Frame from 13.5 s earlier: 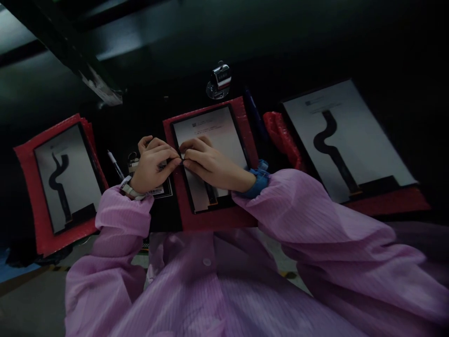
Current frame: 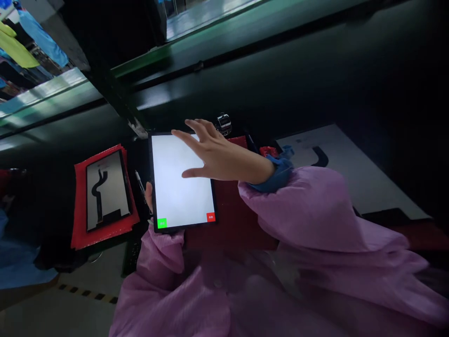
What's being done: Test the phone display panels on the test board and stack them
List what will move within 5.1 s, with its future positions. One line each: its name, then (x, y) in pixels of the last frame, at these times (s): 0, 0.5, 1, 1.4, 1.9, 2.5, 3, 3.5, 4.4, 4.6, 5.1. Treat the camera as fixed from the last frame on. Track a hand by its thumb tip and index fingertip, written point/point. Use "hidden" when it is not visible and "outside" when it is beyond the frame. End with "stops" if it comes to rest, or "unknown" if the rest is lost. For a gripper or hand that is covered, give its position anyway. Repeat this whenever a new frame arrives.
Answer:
display panel with black flex cable: (183, 181) (210, 195) (214, 195) (218, 195) (242, 194) (236, 184) (227, 184) (222, 181) stops
orange ribbon cable: hidden (172, 166) (172, 166) (172, 166) (172, 166) (172, 166) (172, 166) (172, 166) (182, 165) (179, 168) hidden
right hand: (182, 174)/(171, 131) (190, 131)/(198, 143) unknown

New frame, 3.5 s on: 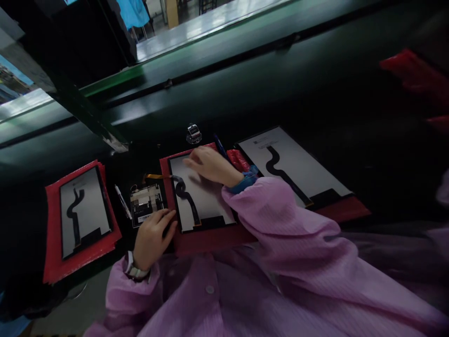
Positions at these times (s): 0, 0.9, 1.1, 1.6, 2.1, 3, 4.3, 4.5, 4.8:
display panel with black flex cable: (201, 190) (201, 190) (201, 190) (201, 190) (201, 190) (202, 190) (201, 197) (185, 203) (74, 203)
red bubble-wrap sleeve: (204, 199) (204, 199) (204, 199) (204, 199) (204, 199) (204, 199) (198, 204) (182, 209) (74, 213)
orange ribbon cable: (155, 176) (162, 176) (159, 179) hidden hidden (141, 169) stops
left hand: (173, 219)/(174, 209) (160, 175)/(163, 175) (159, 177)/(162, 176) (166, 193)/(164, 191) (167, 190)/(168, 196) (139, 172)/(124, 155) (186, 223)/(170, 207) (165, 227)/(156, 211) (63, 225)/(55, 219)
right hand: (184, 161)/(190, 162) (171, 186)/(169, 184) (163, 189)/(169, 190) (173, 188)/(175, 190) (172, 193)/(173, 196) (189, 157)/(188, 162) (207, 141)/(214, 136) (199, 146)/(199, 144) (182, 166)/(177, 160)

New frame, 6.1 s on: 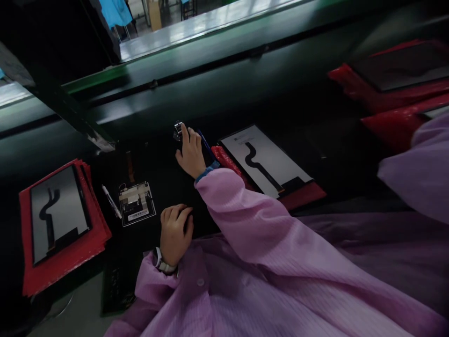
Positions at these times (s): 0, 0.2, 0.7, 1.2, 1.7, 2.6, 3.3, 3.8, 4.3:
display panel with black flex cable: (265, 163) (265, 163) (265, 163) (251, 197) (245, 200) (218, 208) (215, 210) (203, 202) (204, 198)
red bubble-wrap sleeve: (266, 173) (266, 173) (261, 164) (242, 203) (236, 212) (212, 219) (210, 220) (200, 215) (199, 213)
blue pen: (206, 145) (206, 145) (206, 145) (206, 145) (206, 145) (215, 141) (222, 129) (222, 130) (218, 127)
left hand: (188, 216)/(192, 209) (189, 215)/(192, 208) (193, 214)/(197, 207) (218, 204)/(217, 191) (216, 206)/(216, 196) (188, 214)/(188, 203) (209, 247)/(203, 217) (191, 230)/(193, 209) (205, 231)/(191, 206)
right hand: (180, 151)/(182, 127) (182, 179)/(181, 156) (260, 199)/(254, 194) (233, 231)/(227, 233) (319, 87)/(322, 83) (227, 134)/(221, 132) (238, 131)/(235, 128) (238, 132)/(236, 129) (195, 152)/(195, 149)

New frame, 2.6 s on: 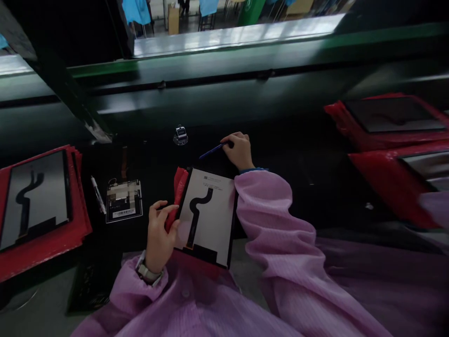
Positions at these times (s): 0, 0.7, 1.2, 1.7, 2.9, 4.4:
display panel with black flex cable: (206, 217) (202, 218) (191, 208) (192, 205) stops
red bubble-wrap sleeve: (199, 227) (195, 228) (185, 222) (184, 219) (184, 220) (187, 213)
blue pen: (213, 150) (221, 140) (221, 141) (219, 137) stops
left hand: (175, 218)/(177, 208) (190, 254)/(190, 224) (175, 235)/(181, 214) (188, 238)/(179, 211) (166, 239)/(161, 214) (151, 201)/(160, 181)
right hand: (226, 145)/(220, 143) (236, 145)/(234, 141) (236, 146)/(234, 142) (192, 157)/(192, 155) (193, 149)/(201, 161) (177, 143)/(192, 158)

